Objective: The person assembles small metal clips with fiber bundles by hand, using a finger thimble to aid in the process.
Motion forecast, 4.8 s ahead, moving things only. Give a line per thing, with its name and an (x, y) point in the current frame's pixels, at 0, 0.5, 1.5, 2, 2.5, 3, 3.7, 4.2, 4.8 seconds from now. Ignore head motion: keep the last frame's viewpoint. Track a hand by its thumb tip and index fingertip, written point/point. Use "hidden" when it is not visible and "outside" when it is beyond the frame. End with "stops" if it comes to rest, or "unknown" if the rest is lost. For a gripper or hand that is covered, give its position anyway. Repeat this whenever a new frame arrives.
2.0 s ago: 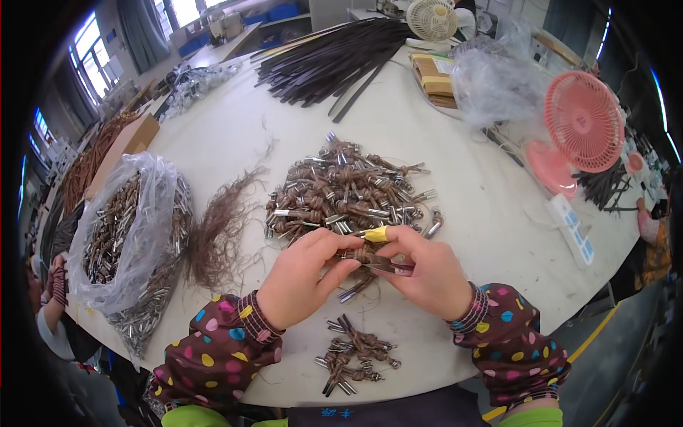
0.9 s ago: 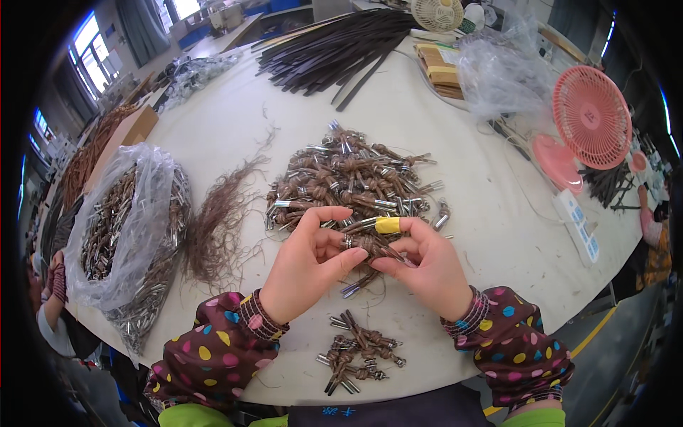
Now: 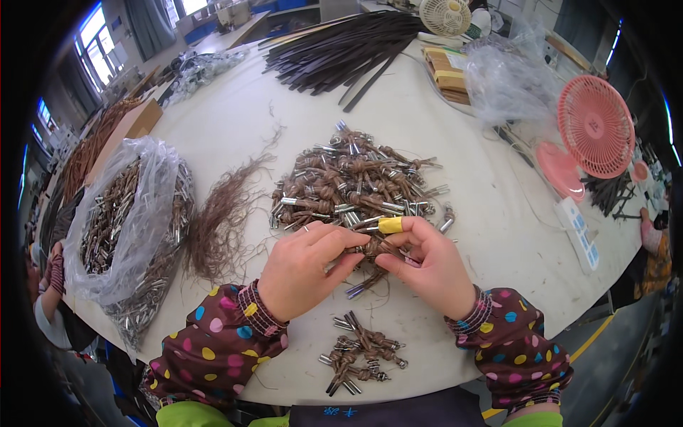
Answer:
small metal thread snips: (401, 254) (401, 257) (402, 248) (382, 245) (390, 248) (398, 250) (400, 238) (394, 244) (380, 241)
knotted brown cord with metal tips: (372, 248) (363, 251) (368, 249) (358, 250) (358, 257) (361, 243) stops
left hand: (355, 258)/(362, 241) (343, 254)/(352, 242) (345, 250)/(348, 239) (344, 249)/(345, 239) (346, 255)/(348, 243) (342, 243)/(341, 233) (344, 241)/(340, 220) (340, 237)/(339, 231) (345, 249)/(348, 239)
right hand: (378, 257)/(386, 229) (377, 260)/(383, 238) (375, 258)/(381, 231) (374, 257)/(395, 242) (381, 250)/(384, 247) (374, 256)/(383, 231) (380, 249)/(374, 245) (376, 256)/(369, 259) (377, 254)/(397, 239)

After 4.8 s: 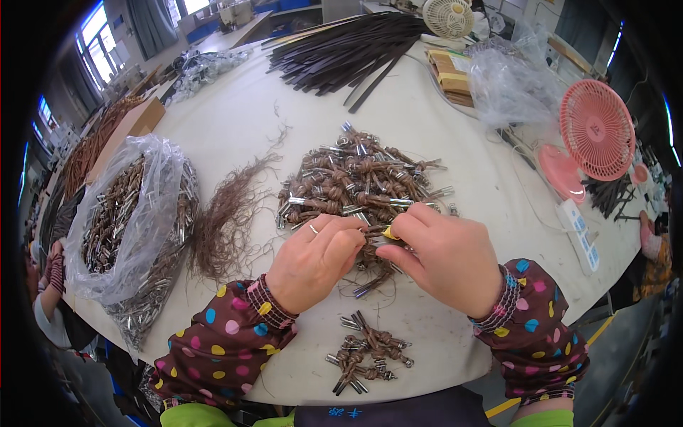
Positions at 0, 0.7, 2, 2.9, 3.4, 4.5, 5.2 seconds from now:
small metal thread snips: (388, 241) (404, 247) (416, 234) (422, 222) (403, 246) (415, 235) (410, 253)
knotted brown cord with metal tips: (369, 241) (370, 239) (383, 250) (380, 247) (369, 240) (372, 243) (379, 247)
left hand: (353, 248)/(357, 239) (351, 244)/(352, 236) (374, 266)/(375, 247) (360, 257)/(373, 225) (363, 255)/(355, 220) (355, 251)/(362, 217) (359, 250)/(363, 238)
right hand: (385, 253)/(406, 239) (390, 255)/(402, 232) (387, 247)/(395, 214) (397, 239)/(398, 201) (378, 257)/(387, 214) (400, 245)/(404, 201) (388, 257)/(399, 231)

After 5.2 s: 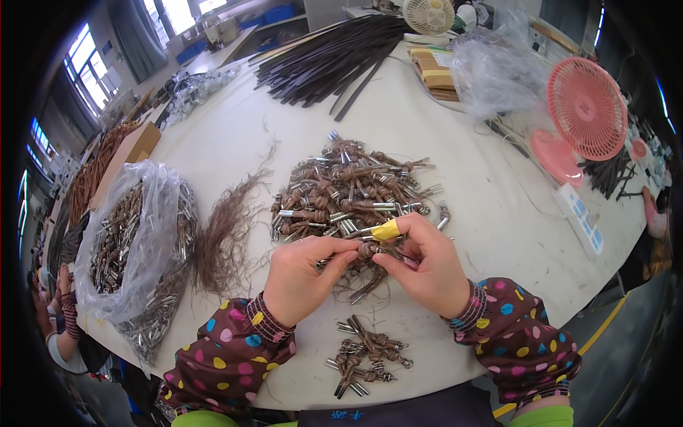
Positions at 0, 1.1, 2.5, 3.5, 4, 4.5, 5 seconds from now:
small metal thread snips: (399, 254) hidden (391, 258) (398, 252) (400, 249) (393, 249) (373, 253)
left hand: (349, 255)/(352, 243) (351, 258)/(346, 255) (346, 262)/(355, 255) (349, 256)/(353, 238) (344, 251)/(345, 246) (341, 256)/(343, 250) (339, 263)/(344, 256)
right hand: (377, 260)/(385, 234) (379, 259)/(389, 251) (375, 265)/(383, 251) (382, 261)/(386, 241) (377, 261)/(386, 243) (385, 262)/(399, 240) (382, 263)/(395, 252)

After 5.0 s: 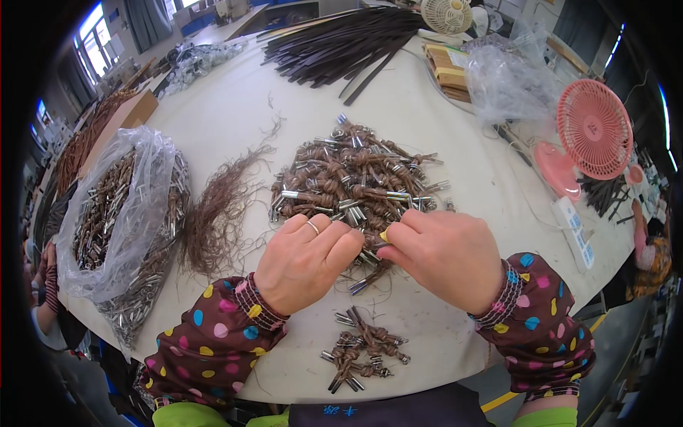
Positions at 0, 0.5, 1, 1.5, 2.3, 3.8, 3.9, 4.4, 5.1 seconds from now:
small metal thread snips: (382, 243) (397, 265) (410, 284) (413, 263) (428, 243) (438, 250) (419, 250) (418, 252) (420, 230)
knotted brown cord with metal tips: (370, 242) (370, 248) (375, 276) (351, 350) stops
knotted brown cord with metal tips: (375, 274) (375, 274) (377, 272) (380, 269) (384, 248) (405, 248) (387, 249) (382, 253) (384, 238)
left hand: (344, 251)/(351, 244) (343, 248)/(353, 243) (327, 219)/(323, 211) (364, 293)/(357, 280) (384, 270)/(381, 226) (404, 266)/(399, 233) (376, 264)/(378, 236) (364, 258)/(366, 242) (363, 247)/(355, 214)
right hand: (390, 255)/(405, 245) (400, 251)/(408, 251) (395, 300)/(400, 273) (399, 268)/(408, 251) (398, 256)/(396, 243) (413, 259)/(415, 242) (393, 257)/(396, 246) (396, 261)/(396, 254) (400, 243)/(398, 239)

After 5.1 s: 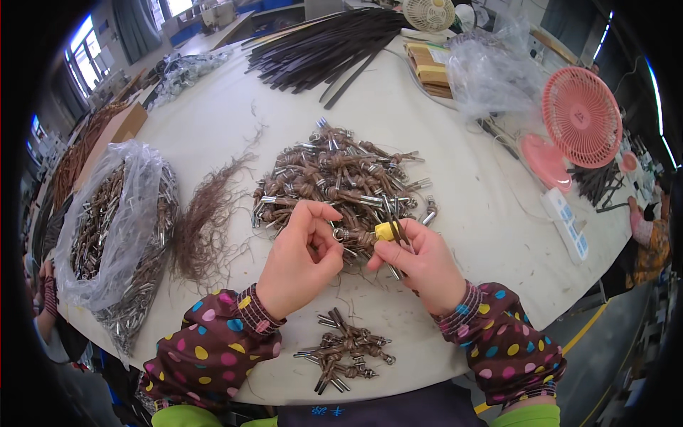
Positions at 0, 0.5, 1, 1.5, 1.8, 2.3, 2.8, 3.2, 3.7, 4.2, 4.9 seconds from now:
small metal thread snips: (397, 230) (396, 236) (394, 238) (390, 240) (390, 240) (414, 227) (408, 229) (402, 230) (396, 231) (395, 235) (386, 235)
left hand: (340, 249)/(332, 217) (350, 248)/(339, 212) (346, 245)/(336, 216) (336, 237)/(347, 224) (332, 234)/(343, 225) (332, 235)/(337, 230) (331, 240)/(336, 236) (332, 244)/(339, 236) (344, 244)/(334, 227) (333, 231)/(335, 221) (329, 235)/(335, 228)
right hand: (377, 243)/(376, 240) (374, 244)/(376, 238) (372, 243)/(371, 239) (369, 245)/(369, 236) (368, 244)/(369, 240) (388, 233)/(401, 215) (368, 248)/(381, 236) (373, 250)/(379, 240) (380, 245)/(389, 223) (369, 240)/(366, 232) (370, 245)/(391, 224)

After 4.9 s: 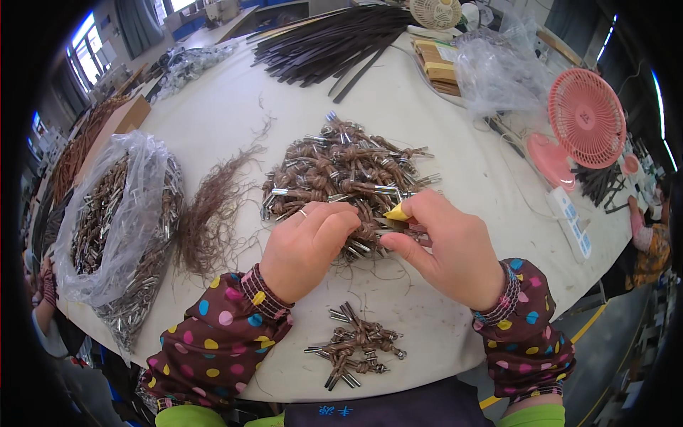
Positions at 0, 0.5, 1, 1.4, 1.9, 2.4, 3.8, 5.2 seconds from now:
small metal thread snips: (401, 228) (398, 232) (394, 235) (414, 226) (424, 223) (418, 225) (424, 222) (396, 241)
knotted brown cord with metal tips: (367, 231) (369, 243) (363, 233) (378, 214) (385, 218) (382, 219) (375, 232) (364, 231)
left hand: (342, 228)/(349, 220) (348, 244)/(361, 227) (345, 217)/(349, 211) (375, 218)/(368, 207) (381, 234)/(371, 231) (381, 228)/(382, 226) (358, 231)/(359, 225) (350, 223)/(347, 215)
right hand: (386, 238)/(406, 217) (388, 243)/(399, 233) (380, 251)/(373, 225) (382, 235)/(394, 209) (393, 233)/(408, 208) (386, 237)/(402, 210) (401, 234)/(413, 210) (382, 251)/(388, 212)

